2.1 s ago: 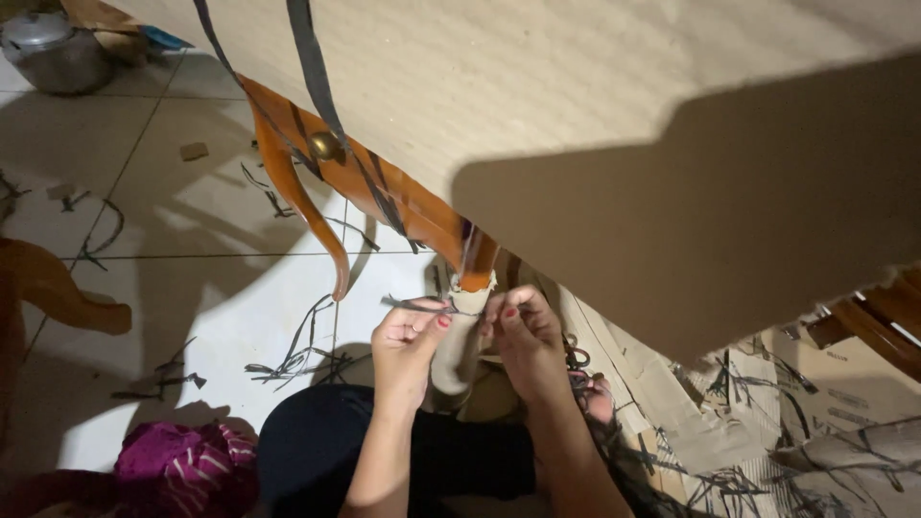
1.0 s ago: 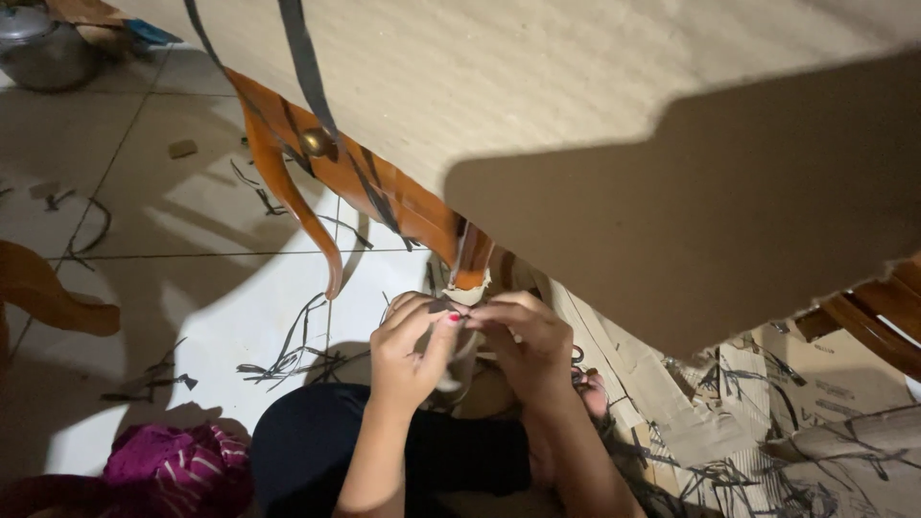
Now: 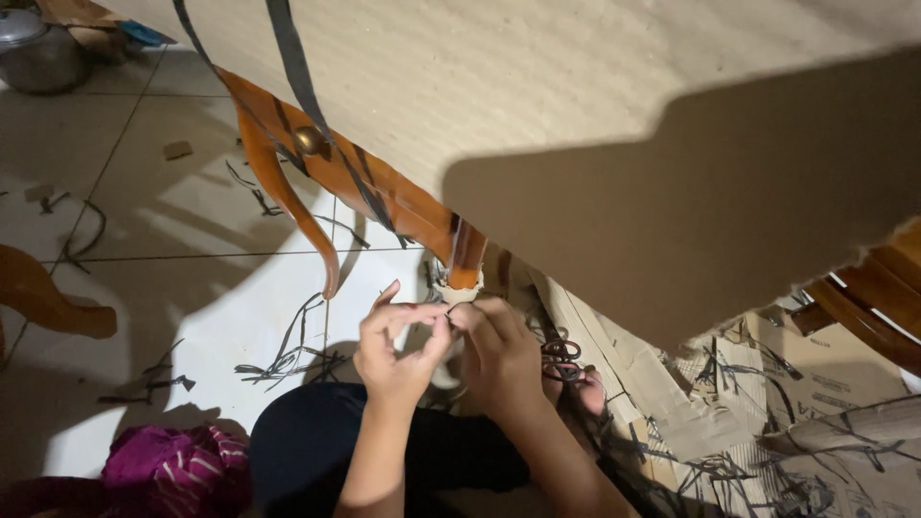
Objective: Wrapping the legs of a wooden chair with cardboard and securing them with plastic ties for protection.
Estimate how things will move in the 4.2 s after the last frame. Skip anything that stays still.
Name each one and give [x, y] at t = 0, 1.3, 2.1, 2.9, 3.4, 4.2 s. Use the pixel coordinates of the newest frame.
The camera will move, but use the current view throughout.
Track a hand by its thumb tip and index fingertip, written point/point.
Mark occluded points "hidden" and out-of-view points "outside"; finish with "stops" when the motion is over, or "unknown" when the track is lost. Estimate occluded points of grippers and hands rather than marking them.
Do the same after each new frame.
black plastic tie: [452, 309] [450, 312] [502, 335] stops
black plastic tie: hidden hidden hidden [626, 411] [617, 400] [544, 391]
left hand: [440, 311]/[414, 314] [428, 321]/[417, 337] [617, 405]/[621, 398] [627, 408]/[634, 406] [623, 386]/[623, 377] [552, 410]/[556, 408]
right hand: [469, 316]/[450, 315] [475, 313]/[475, 312] [508, 494]/[504, 498] [537, 488]/[529, 479] [531, 473]/[519, 473] [547, 441]/[572, 403]

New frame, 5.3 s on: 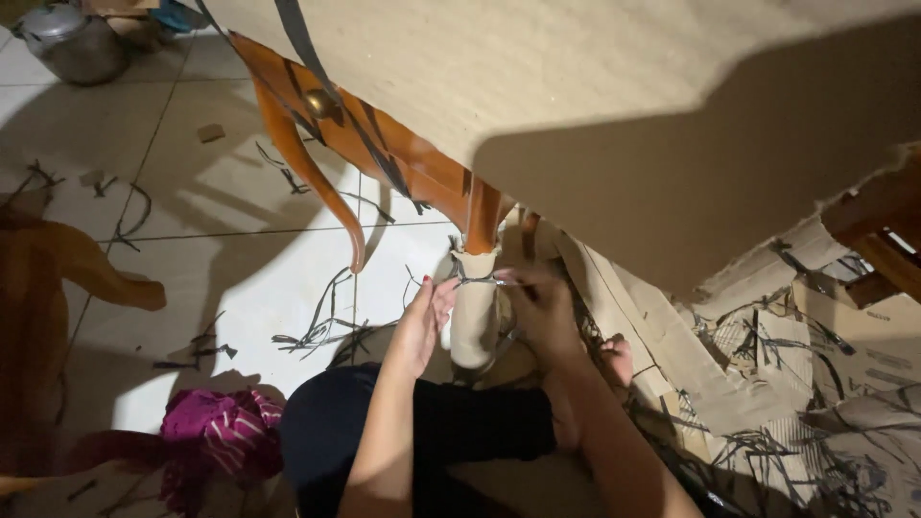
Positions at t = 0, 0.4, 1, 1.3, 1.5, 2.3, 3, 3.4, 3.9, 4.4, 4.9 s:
black plastic tie: [449, 285] [437, 268] [471, 309] [474, 306] [471, 312] [465, 321] [447, 335] [458, 316] [460, 325] [462, 315] [445, 314]
left hand: [425, 278]/[456, 276] [434, 273]/[445, 248] [453, 310]/[463, 310] [461, 311]/[467, 309] [454, 309]/[465, 304] [452, 321]/[456, 325] [441, 308]/[454, 302] [441, 306]/[448, 299] [453, 309]/[452, 311] [436, 303]/[445, 304] [402, 287]/[415, 285]
right hand: [506, 284]/[500, 272] [491, 287]/[482, 283] [495, 295]/[491, 299] [483, 314]/[478, 315] [469, 337]/[470, 332] [481, 332]/[475, 322] [478, 324]/[461, 312] [476, 336]/[470, 315] [458, 344]/[469, 332] [479, 324]/[473, 317] [455, 349]/[451, 354]

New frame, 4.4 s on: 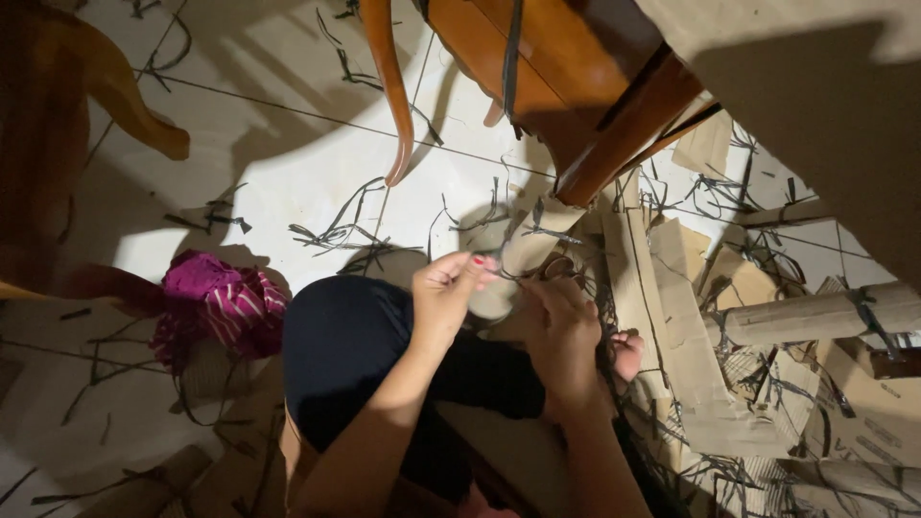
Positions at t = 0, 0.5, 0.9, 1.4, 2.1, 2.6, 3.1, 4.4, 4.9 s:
black plastic tie: [507, 276] [492, 271] [488, 259] [523, 271] [486, 299] [508, 281] [501, 276] stops
left hand: [483, 256]/[490, 259] [446, 228]/[459, 230] [417, 215]/[429, 218] [490, 261]/[503, 266] [497, 284]/[504, 279] [496, 275]/[499, 280] [486, 269]/[483, 271] [491, 280]/[488, 249] [494, 282]/[492, 258]
right hand: [524, 290]/[519, 282] [499, 311]/[494, 316] [541, 304]/[536, 285] [528, 299]/[538, 282] [478, 314]/[477, 316] [502, 291]/[515, 275] [513, 283]/[521, 286] [497, 292]/[501, 279] [522, 291]/[504, 276]

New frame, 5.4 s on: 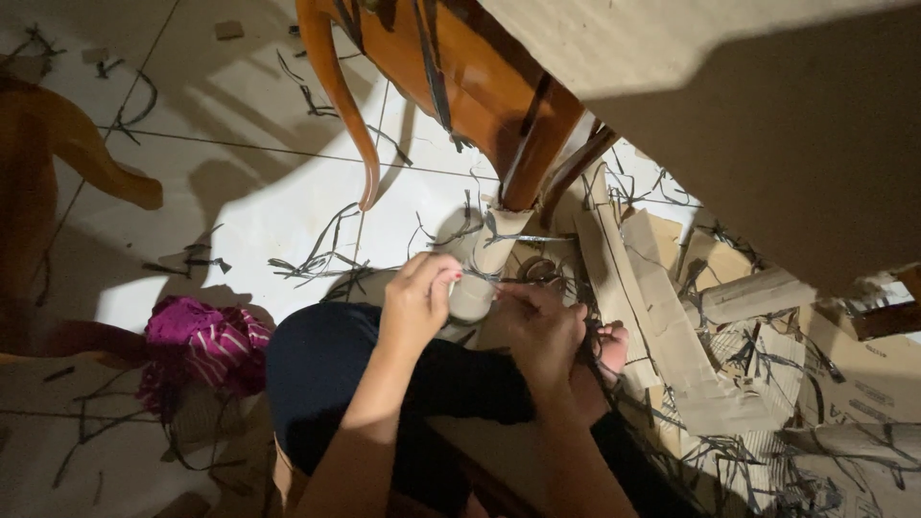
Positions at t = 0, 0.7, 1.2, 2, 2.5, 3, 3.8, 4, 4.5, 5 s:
black plastic tie: [481, 276] [531, 262] stops
black plastic strip: hidden hidden hidden [620, 350] [630, 353] [614, 335] [613, 338] [613, 339] [612, 342] [645, 351]
left hand: [459, 268]/[462, 272] [530, 341]/[521, 340] [609, 339]/[616, 305] [593, 327]/[606, 309] [598, 326]/[607, 314] [580, 326]/[588, 309] [496, 359]/[513, 349] [574, 350]/[585, 333] [608, 354]/[619, 345] [626, 365]/[615, 398]
right hand: [506, 303]/[504, 282] [580, 344]/[578, 336] [678, 428]/[681, 450] [639, 393]/[641, 394] [639, 403]/[664, 387] [627, 364]/[644, 354] [646, 346]/[642, 322] [609, 367]/[614, 364] [608, 330]/[675, 321] [643, 429]/[656, 398]

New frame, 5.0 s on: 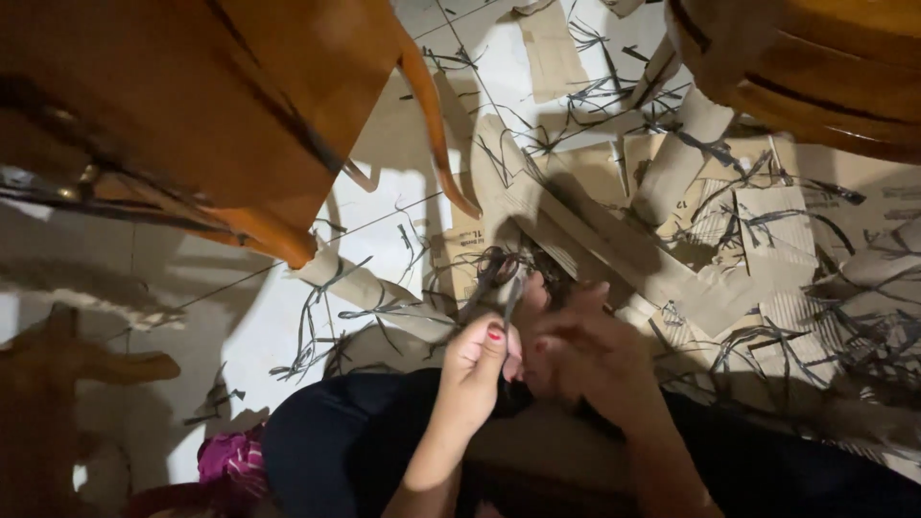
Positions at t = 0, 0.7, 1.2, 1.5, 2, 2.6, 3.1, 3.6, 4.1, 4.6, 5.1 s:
black plastic strip: [511, 305] [517, 338] [533, 332] [532, 327] [526, 339] [526, 335] [520, 333] [520, 333] [518, 335] [513, 337] [519, 366]
left hand: [499, 327]/[515, 356] [514, 340]/[521, 332] [544, 349]/[526, 319] [531, 337]/[525, 315] [523, 334]/[514, 304] [521, 341]/[519, 327] [510, 336]/[511, 326] [507, 333]/[514, 318] [505, 335]/[514, 320] [508, 338]/[518, 317] [518, 367]/[533, 338]
right hand: [549, 366]/[538, 337] [530, 360]/[538, 352] [536, 342]/[540, 330] [536, 340]/[543, 323] [539, 349]/[533, 348] [535, 352]/[537, 343] [533, 349]/[545, 330] [533, 350]/[535, 343] [532, 344]/[535, 341] [522, 342]/[525, 338] [526, 367]/[524, 375]

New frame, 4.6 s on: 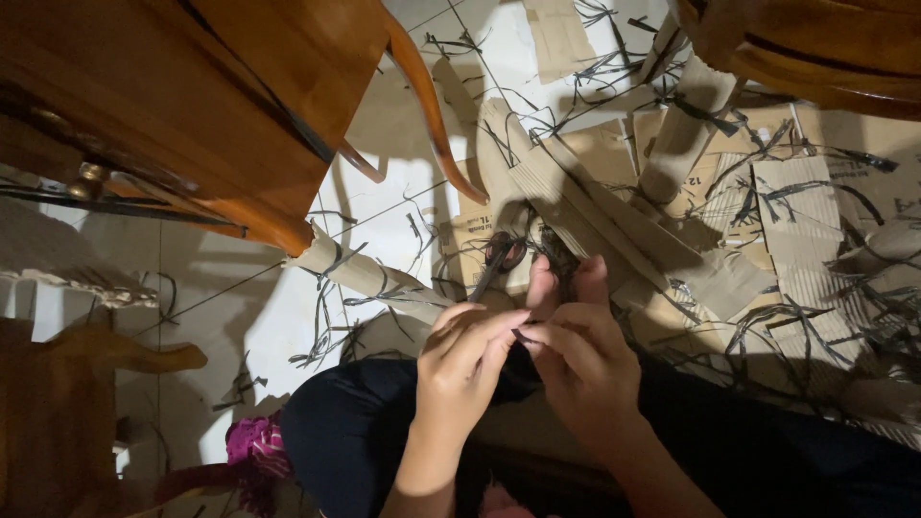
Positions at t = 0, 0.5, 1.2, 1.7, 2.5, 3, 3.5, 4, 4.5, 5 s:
black plastic strip: [517, 332] [525, 362] [518, 339] [497, 340] [502, 348] [467, 309] [496, 350] [560, 294] [546, 279] [531, 273]
left hand: [512, 333]/[520, 312] [524, 363]/[539, 332] [496, 318]/[485, 322] [424, 293]/[427, 298] [494, 362]/[485, 354] [424, 306]/[439, 312] [501, 367]/[489, 375] [559, 303]/[551, 279] [538, 292]/[544, 295] [533, 291]/[506, 256]
right hand: [527, 337]/[530, 333] [533, 363]/[530, 370] [564, 319]/[555, 308] [590, 275]/[582, 291] [534, 361]/[535, 340] [536, 333]/[533, 319] [614, 266]/[607, 272] [574, 302]/[574, 303] [566, 302]/[559, 300] [548, 315]/[547, 315]

